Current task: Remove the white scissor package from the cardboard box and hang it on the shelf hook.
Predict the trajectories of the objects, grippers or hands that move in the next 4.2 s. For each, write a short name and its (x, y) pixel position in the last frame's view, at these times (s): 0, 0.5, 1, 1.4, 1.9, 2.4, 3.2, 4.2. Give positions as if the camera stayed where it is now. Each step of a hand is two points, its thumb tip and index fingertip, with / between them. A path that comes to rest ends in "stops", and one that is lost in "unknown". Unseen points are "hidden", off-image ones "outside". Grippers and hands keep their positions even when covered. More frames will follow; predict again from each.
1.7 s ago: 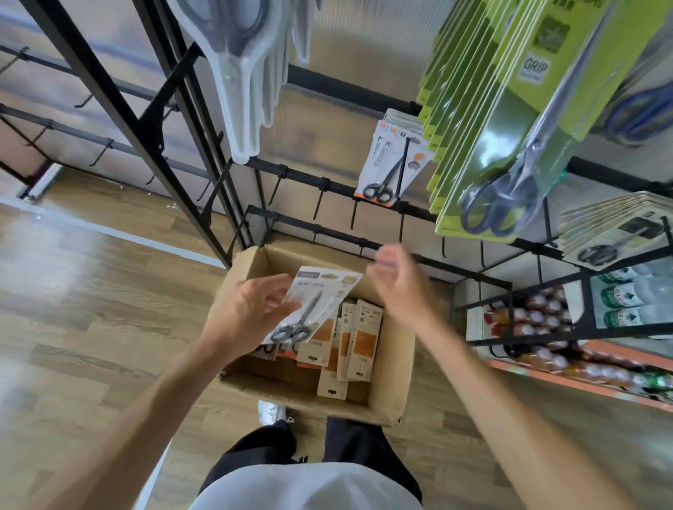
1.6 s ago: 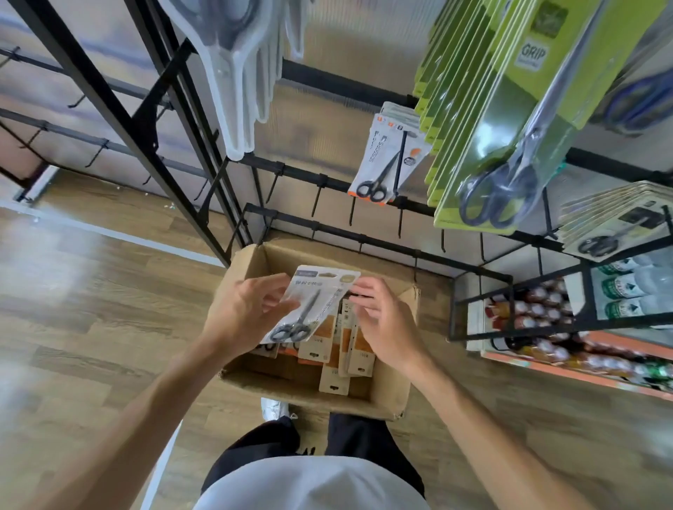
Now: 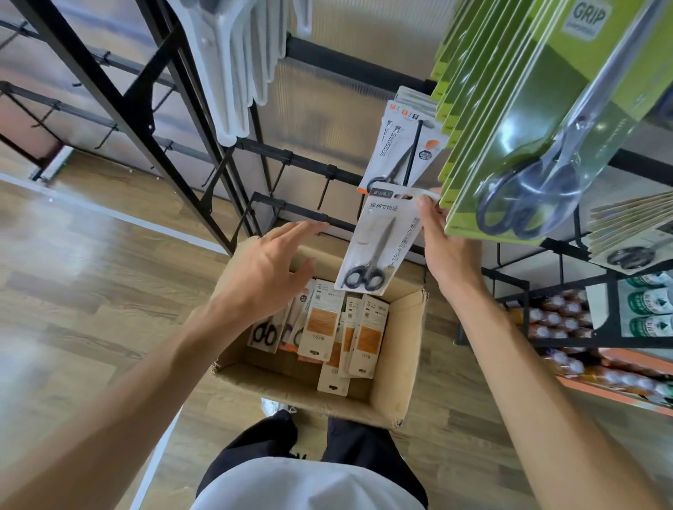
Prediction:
white scissor package with gray label: (368, 336) (368, 336) (368, 336) (368, 336) (368, 336) (368, 336) (364, 329) (338, 326)
white scissor package with gray label: (322, 321) (322, 321) (322, 321) (322, 321) (322, 321) (322, 321) (324, 314) (284, 323)

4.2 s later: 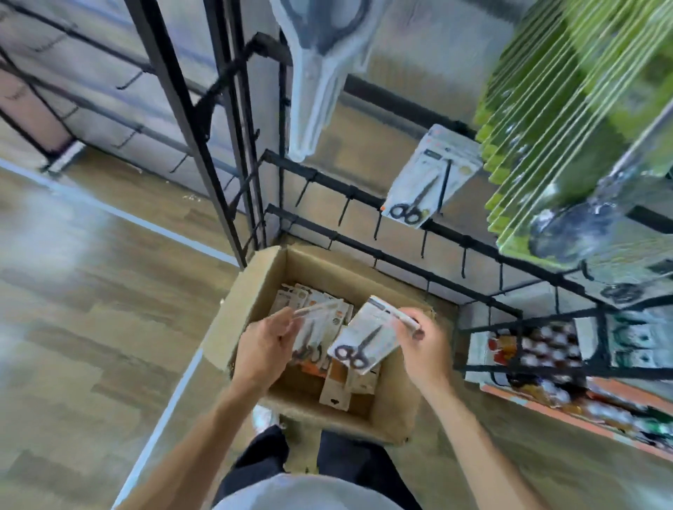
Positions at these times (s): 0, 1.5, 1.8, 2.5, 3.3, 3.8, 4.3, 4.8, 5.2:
white scissor package with gray label: (368, 334) hidden (441, 182) (441, 182) (441, 182) hidden hidden hidden hidden
white scissor package with gray label: (316, 328) (346, 299) (342, 292) (352, 324) (403, 271) (414, 224) (424, 183) stops
left hand: (298, 318)/(293, 332) (339, 274)/(317, 287) (332, 283)/(325, 292) (349, 291)/(334, 304) (364, 276)/(373, 249) (364, 275)/(370, 251) (345, 297)/(346, 281) (317, 343)/(321, 325) (319, 345)/(326, 317)

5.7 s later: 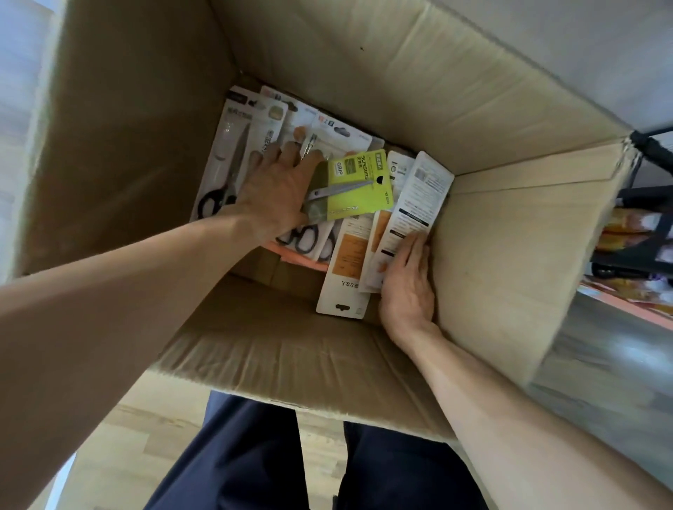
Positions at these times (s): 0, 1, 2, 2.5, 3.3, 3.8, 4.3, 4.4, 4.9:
white and orange scissor package: (410, 219) (568, 174) hidden hidden hidden hidden hidden hidden hidden
left hand: (305, 220)/(316, 155) (195, 250)/(205, 243) unknown
right hand: (404, 273)/(421, 231) (649, 173)/(618, 175) unknown

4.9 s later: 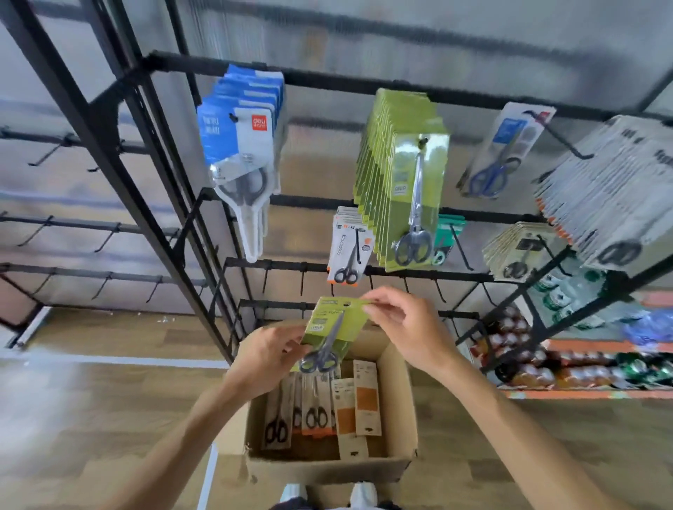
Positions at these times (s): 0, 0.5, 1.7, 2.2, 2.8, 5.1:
green scissor package: (331, 334) (410, 278) (414, 208) (410, 206) (408, 194) (417, 205)
left hand: (305, 347)/(316, 332) (368, 282)/(380, 218) (384, 260)/(402, 203) (379, 248)/(398, 195) (368, 232)/(384, 180) unknown
right hand: (369, 310)/(362, 301) (439, 215)/(430, 214) (434, 143)/(455, 146) (423, 143)/(454, 136) (414, 139)/(443, 122) unknown

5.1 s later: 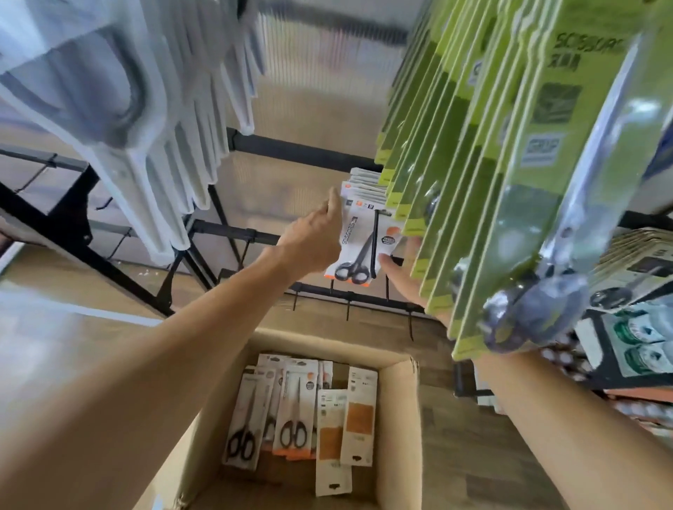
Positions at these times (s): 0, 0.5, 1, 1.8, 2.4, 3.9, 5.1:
white scissor package with gray label: (360, 416) (360, 416) (360, 416) (360, 416) (353, 412) (358, 410) (326, 397)
white scissor package with gray label: (332, 442) (332, 442) (332, 442) (332, 442) (332, 437) (344, 436) (278, 430)

